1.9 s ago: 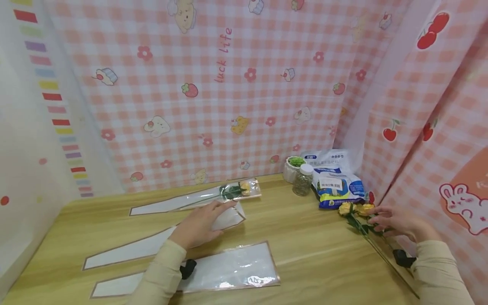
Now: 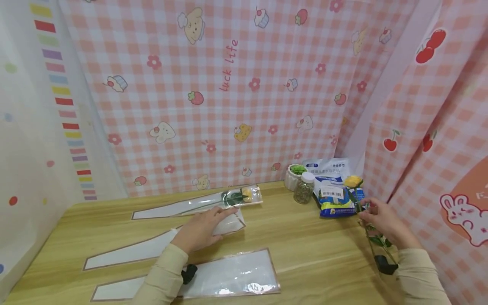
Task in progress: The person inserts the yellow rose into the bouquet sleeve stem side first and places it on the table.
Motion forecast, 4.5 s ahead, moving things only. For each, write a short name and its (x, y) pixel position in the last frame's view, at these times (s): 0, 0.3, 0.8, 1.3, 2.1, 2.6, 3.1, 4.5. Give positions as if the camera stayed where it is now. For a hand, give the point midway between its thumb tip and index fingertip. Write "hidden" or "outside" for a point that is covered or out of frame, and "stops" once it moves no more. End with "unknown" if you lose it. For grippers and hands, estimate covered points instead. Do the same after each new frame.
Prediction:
yellow rose: (364, 224) (357, 215) (343, 210) (331, 202) (318, 196) (313, 195) (306, 192) (283, 193)
right hand: (352, 206) (346, 199) (333, 189) (324, 187) (314, 180) (310, 178) (305, 179) (294, 182)

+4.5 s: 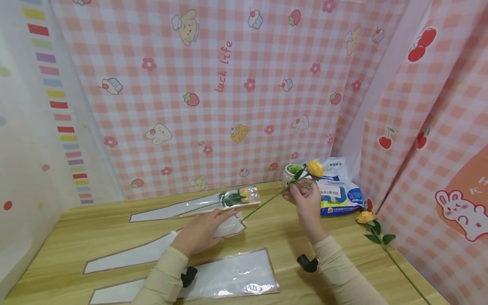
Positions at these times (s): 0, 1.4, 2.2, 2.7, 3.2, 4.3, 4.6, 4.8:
yellow rose: (280, 192) (253, 208) (238, 217) (228, 219) (228, 217) (223, 221) stops
left hand: (231, 221) (233, 216) stops
right hand: (291, 182) (265, 199) (254, 208) (246, 212) (256, 216) (255, 201) (252, 202) (252, 204)

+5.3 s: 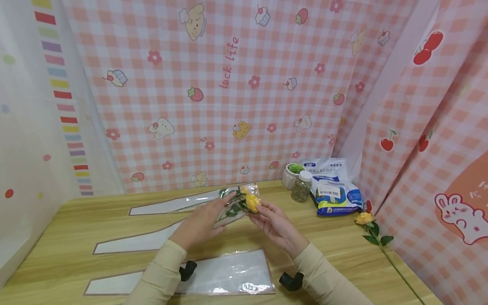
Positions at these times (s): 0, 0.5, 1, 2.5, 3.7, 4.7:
yellow rose: (222, 219) (218, 220) (218, 218) (212, 217) (210, 222) (214, 220)
clear bouquet sleeve: (169, 234) (165, 236) (165, 233) (174, 225) (194, 221) (200, 222)
left hand: (231, 208) (217, 213) (211, 216) (218, 211) (201, 213) (195, 219)
right hand: (254, 202) (253, 203) (255, 200) (247, 203) (255, 213) (270, 205)

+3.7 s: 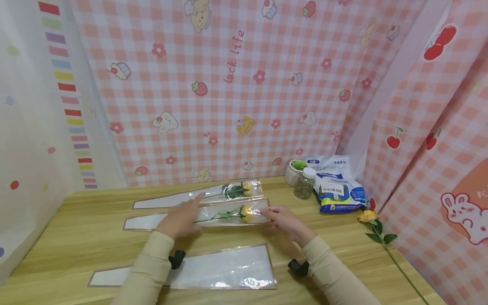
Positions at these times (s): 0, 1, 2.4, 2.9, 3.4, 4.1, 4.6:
yellow rose: (213, 218) (217, 216) (218, 214) (219, 214) (201, 217) stops
clear bouquet sleeve: (194, 272) (194, 272) (194, 272) (194, 272) (203, 266) (205, 255) (198, 236)
left hand: (204, 208) (198, 215) (211, 224) (211, 226) (227, 239) (231, 224) (239, 221)
right hand: (258, 210) (273, 202) (269, 205) (260, 244) (260, 244) (259, 204) (257, 205)

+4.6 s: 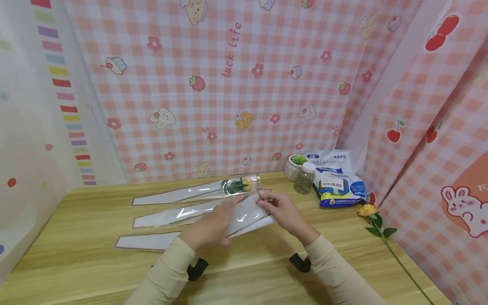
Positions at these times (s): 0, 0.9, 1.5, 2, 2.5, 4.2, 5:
clear bouquet sleeve: (197, 232) (195, 216) (191, 229) (186, 232) (181, 241) (174, 247) (175, 247)
left hand: (238, 217) (240, 212) (255, 225) (252, 222) (250, 221) stops
right hand: (256, 201) (251, 207) (248, 213) (249, 213) (255, 218) (373, 212) (386, 226)

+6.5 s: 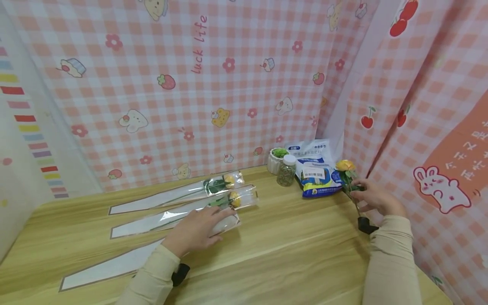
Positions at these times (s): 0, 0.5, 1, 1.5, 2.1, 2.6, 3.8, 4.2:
yellow rose: (357, 206) (340, 178) (335, 167) (319, 163) (295, 169) (278, 175) (250, 188) (241, 193)
clear bouquet sleeve: (151, 253) (151, 252) (151, 248) (151, 249) (152, 248) (151, 248) (144, 249) (140, 249)
left hand: (229, 222) (229, 222) (228, 221) (227, 221) (227, 221) (226, 221) (221, 213) (218, 209)
right hand: (344, 188) (335, 163) (332, 150) (323, 148) (301, 152) (287, 156) (264, 175) (253, 181)

